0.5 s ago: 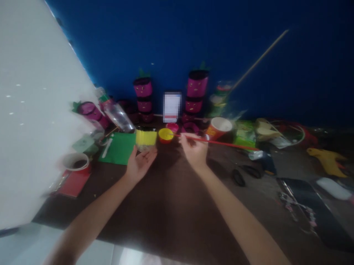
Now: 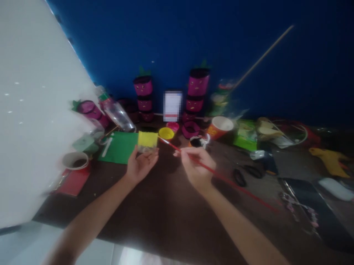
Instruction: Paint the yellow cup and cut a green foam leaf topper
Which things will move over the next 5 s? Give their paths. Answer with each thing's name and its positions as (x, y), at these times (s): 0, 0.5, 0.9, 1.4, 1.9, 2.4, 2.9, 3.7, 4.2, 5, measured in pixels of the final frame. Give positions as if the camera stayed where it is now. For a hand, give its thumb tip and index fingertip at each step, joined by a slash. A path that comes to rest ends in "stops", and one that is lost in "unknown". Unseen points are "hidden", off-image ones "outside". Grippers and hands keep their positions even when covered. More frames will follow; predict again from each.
long red paintbrush: (206, 166) (201, 178) (200, 179) (198, 184) (201, 190) (206, 167) (198, 142) (210, 146) (200, 173) (199, 181)
left hand: (137, 146)/(154, 146) (138, 146)/(153, 145) (139, 147)/(154, 147) (138, 146)/(153, 145) (137, 146)/(150, 145) (134, 145)/(151, 145) (138, 144)/(145, 140) (138, 145)/(147, 141) (141, 148)/(156, 148) (140, 148)/(155, 148)
right hand: (183, 152)/(183, 153) (176, 157)/(175, 159) (179, 158)/(179, 159) (176, 161)/(174, 162) (175, 165)/(174, 169) (184, 147)/(183, 149) (178, 136)/(176, 137) (184, 136)/(183, 137) (182, 158)/(182, 158) (180, 164)/(178, 164)

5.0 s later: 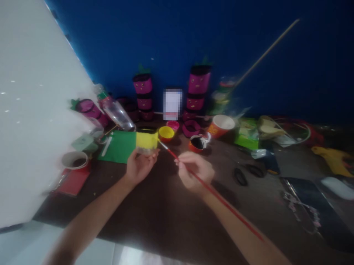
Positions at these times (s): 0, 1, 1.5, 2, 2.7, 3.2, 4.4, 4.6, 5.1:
long red paintbrush: (200, 180) (200, 187) (201, 193) (199, 193) (198, 191) (199, 195) (195, 195) stops
right hand: (180, 164)/(179, 164) (176, 168)/(175, 170) (178, 166)/(176, 166) (176, 168)/(175, 168) (177, 168)/(176, 168) (177, 173)/(175, 175) (174, 175)/(172, 180) stops

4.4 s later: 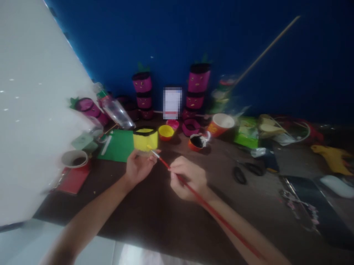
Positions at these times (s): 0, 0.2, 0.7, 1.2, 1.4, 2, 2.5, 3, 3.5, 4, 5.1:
long red paintbrush: (194, 193) (195, 194) (193, 194) (200, 188) (205, 173) (198, 144) (202, 141) (198, 184) (191, 187) stops
left hand: (142, 148)/(155, 146) (141, 148)/(154, 145) (141, 148)/(153, 144) (136, 145)/(151, 143) (136, 144)/(149, 142) (149, 148)/(145, 145) (150, 147)/(148, 144) (151, 147)/(150, 144) (154, 151)/(149, 145) stops
right hand: (174, 174)/(171, 178) (174, 174)/(171, 177) (173, 174)/(171, 178) (181, 167)/(179, 167) (188, 152)/(187, 149) (178, 137)/(176, 138) (180, 135)/(178, 137) (177, 168)/(176, 168) (172, 169)/(170, 168) stops

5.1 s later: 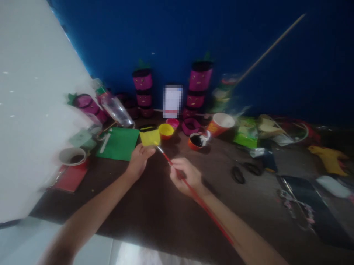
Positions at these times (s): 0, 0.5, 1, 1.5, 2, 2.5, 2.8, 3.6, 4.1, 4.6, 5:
long red paintbrush: (189, 186) (189, 189) (191, 187) (185, 191) (185, 191) (187, 194) (188, 195) (186, 194) (187, 196) (190, 195) (200, 191)
right hand: (173, 168)/(171, 168) (172, 169)/(170, 172) (173, 170)/(170, 167) (170, 171)/(167, 171) (170, 172)/(166, 173) (170, 174)/(165, 172) (169, 175)/(165, 173) (169, 174)/(163, 172) (169, 175)/(164, 174) (172, 173)/(167, 172) (180, 170)/(176, 168)

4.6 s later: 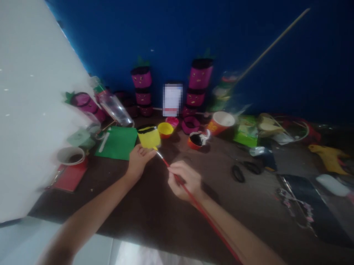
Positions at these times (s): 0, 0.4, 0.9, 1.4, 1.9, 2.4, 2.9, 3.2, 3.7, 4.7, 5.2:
long red paintbrush: (190, 194) (199, 191) (199, 188) (200, 181) (200, 183) (200, 184) (205, 180) (207, 161) (194, 138) (204, 170) (201, 173)
left hand: (155, 151)/(148, 145) (154, 151)/(149, 144) (154, 150)/(151, 142) (152, 149)/(152, 143) (152, 149)/(152, 143) (152, 149)/(152, 144) (153, 150)/(153, 143) (153, 151)/(150, 141) (145, 143)/(147, 142) stops
right hand: (172, 172)/(167, 171) (180, 169)/(176, 167) (180, 168)/(176, 168) (183, 161)/(180, 159) (181, 163)/(177, 162) (182, 163)/(178, 163) (186, 159)/(184, 157) (185, 143)/(184, 143) (174, 130)/(172, 131) (184, 154)/(187, 159) (180, 157)/(184, 163)

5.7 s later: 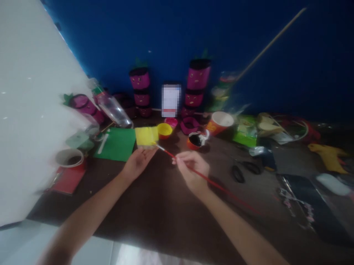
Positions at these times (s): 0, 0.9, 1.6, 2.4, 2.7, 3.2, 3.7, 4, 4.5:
left hand: (144, 145)/(149, 145) (143, 146)/(149, 143) (143, 146)/(148, 145) (141, 146)/(149, 141) (141, 145)/(149, 141) (139, 144)/(150, 142) (138, 144)/(149, 141) (136, 144)/(149, 143) (134, 143)/(150, 143)
right hand: (179, 159)/(183, 164) (179, 159)/(183, 165) (178, 160)/(183, 166) (180, 157)/(184, 163) (180, 158)/(184, 163) (185, 152)/(179, 153) (184, 152)/(176, 154) (183, 156)/(179, 153) (178, 160)/(172, 164)

